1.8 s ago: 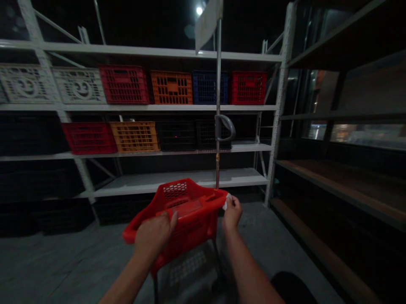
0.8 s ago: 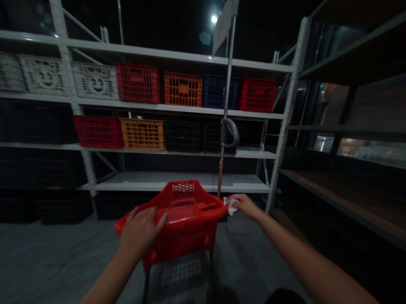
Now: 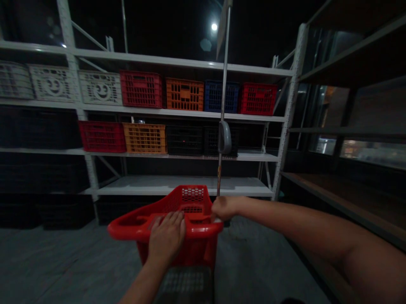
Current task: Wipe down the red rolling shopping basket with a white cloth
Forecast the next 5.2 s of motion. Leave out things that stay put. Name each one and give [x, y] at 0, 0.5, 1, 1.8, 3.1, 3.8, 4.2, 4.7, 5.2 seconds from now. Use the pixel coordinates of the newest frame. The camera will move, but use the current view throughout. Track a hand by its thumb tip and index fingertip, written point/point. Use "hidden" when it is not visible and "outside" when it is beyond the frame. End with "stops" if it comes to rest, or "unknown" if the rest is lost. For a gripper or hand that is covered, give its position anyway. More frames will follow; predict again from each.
red shopping cart with pole: [184, 225] [184, 228] [186, 225] [191, 219] [193, 219] [194, 219] [192, 230] [194, 236] [203, 234]
white cloth: [214, 217] [222, 216] [230, 215] [213, 221] [218, 217] [207, 233] [215, 201] [203, 208] [218, 217]
left hand: [184, 222]/[186, 213] [182, 224]/[185, 215] [179, 219]/[182, 210] [195, 220]/[192, 228] [199, 218]/[196, 226] [195, 220]/[194, 228] [187, 226]/[186, 235] [179, 227]/[177, 239] [172, 221]/[175, 220]
right hand: [218, 219]/[216, 225] [216, 225]/[217, 228] [232, 215]/[226, 215] [211, 222]/[212, 218] [218, 218]/[216, 216] [208, 238]/[205, 240] [217, 208]/[217, 208] [203, 210]/[209, 211] [214, 221]/[214, 213]

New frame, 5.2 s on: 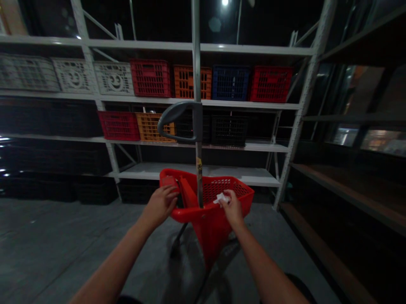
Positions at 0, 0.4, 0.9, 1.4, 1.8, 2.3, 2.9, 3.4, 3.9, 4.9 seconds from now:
red shopping cart with pole: [207, 211] [206, 215] [205, 215] [205, 219] [208, 221] [205, 219] [203, 218] [204, 218] [207, 215] [204, 214]
white cloth: [221, 198] [217, 208] [218, 215] [214, 221] [194, 196] [176, 202] [177, 198] [173, 206] [175, 200] [181, 186]
left hand: [180, 198]/[182, 198] [200, 208]/[188, 215] [190, 210]/[178, 217] [182, 213]/[170, 219] [178, 215]/[167, 220] [173, 215]/[166, 214] [172, 213]/[161, 219] [172, 215]/[161, 222] stops
right hand: [217, 202]/[217, 195] [215, 212]/[209, 205] [218, 214]/[211, 208] [218, 218]/[212, 214] [196, 193]/[192, 190] [177, 202]/[178, 202] [180, 197]/[179, 200] [175, 204]/[173, 204] [178, 201]/[175, 202] [184, 186]/[182, 187]

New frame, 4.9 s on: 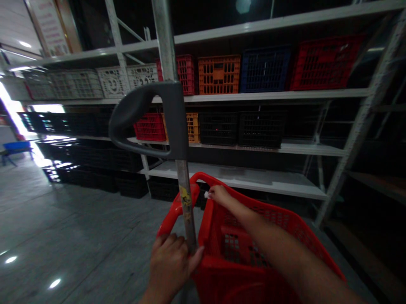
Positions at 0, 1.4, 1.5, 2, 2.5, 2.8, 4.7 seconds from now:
red shopping cart with pole: [241, 247] [242, 246] [238, 244] [238, 240] [231, 239] [236, 241] [224, 243]
white cloth: [207, 195] [240, 241] [243, 244] [204, 228] [281, 250] [284, 250] [286, 264]
left hand: [200, 246]/[188, 254] [197, 225]/[185, 228] [195, 223]/[183, 226] [194, 218]/[184, 222] [190, 215]/[179, 218] [211, 233]/[206, 222] [238, 246]/[228, 249]

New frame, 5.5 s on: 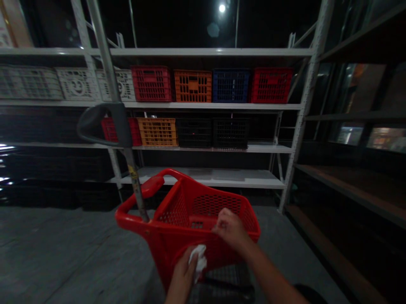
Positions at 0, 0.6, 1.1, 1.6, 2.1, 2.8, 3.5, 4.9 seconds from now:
red shopping cart with pole: [193, 226] [193, 226] [193, 226] [193, 226] [193, 226] [193, 226] [198, 226] [204, 227]
white cloth: [199, 258] [205, 268] [210, 277] [203, 265] [199, 281] [187, 238] [180, 224] [186, 226]
right hand: [214, 229]/[215, 229] [202, 186]/[204, 187] [205, 189]/[207, 191] [200, 276]/[202, 252] [205, 267]/[207, 267] [192, 241]/[185, 232] [186, 229]/[176, 224] [197, 233]/[186, 223]

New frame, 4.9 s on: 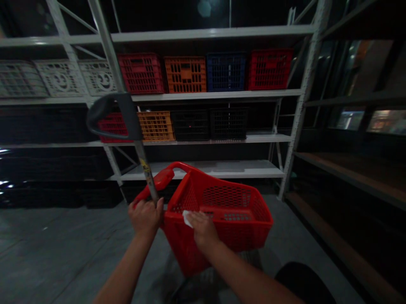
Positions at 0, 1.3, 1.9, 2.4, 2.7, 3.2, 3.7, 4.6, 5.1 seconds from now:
red shopping cart with pole: [206, 218] [201, 214] [191, 213] [195, 207] [196, 205] [195, 205] [195, 207] [198, 209] [204, 206]
white cloth: [188, 218] [255, 222] [250, 225] [242, 223] [249, 213] [246, 219] [242, 225] [249, 204] [240, 234]
left hand: [163, 200]/[157, 207] [153, 194]/[145, 194] [223, 218]/[220, 223] [224, 214]/[221, 218] [225, 213]/[221, 218] [222, 215]/[218, 221] [222, 215]/[219, 221] [220, 220]/[218, 227] [214, 221]/[212, 228]
right hand: [199, 225]/[187, 215] [265, 230]/[253, 220] [260, 232]/[249, 223] [250, 233]/[239, 223] [256, 223]/[246, 216] [248, 225]/[245, 221] [246, 224]/[244, 226] [252, 203]/[251, 204] [244, 237]/[244, 240]

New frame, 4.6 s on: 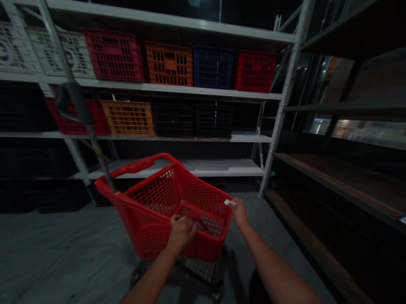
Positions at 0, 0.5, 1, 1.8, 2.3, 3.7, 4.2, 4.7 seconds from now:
red shopping cart with pole: [175, 211] [182, 208] [184, 209] [179, 208] [178, 211] [179, 215] [179, 216] [174, 217]
white cloth: [229, 203] [217, 234] [227, 217] [216, 220] [214, 207] [205, 204] [206, 204] [190, 229]
left hand: [197, 222]/[195, 229] [191, 223]/[189, 230] [192, 224]/[191, 228] [208, 235]/[199, 245] [203, 241]/[195, 250] [190, 254]/[179, 266] [184, 262]/[173, 268] [191, 239]/[189, 241]
right hand: [231, 202]/[231, 203] [222, 237]/[221, 240] [230, 218]/[230, 221] [220, 220]/[219, 221] [216, 209]/[215, 209] [209, 205]/[207, 206] [211, 203]/[207, 203] [196, 231]/[192, 232]

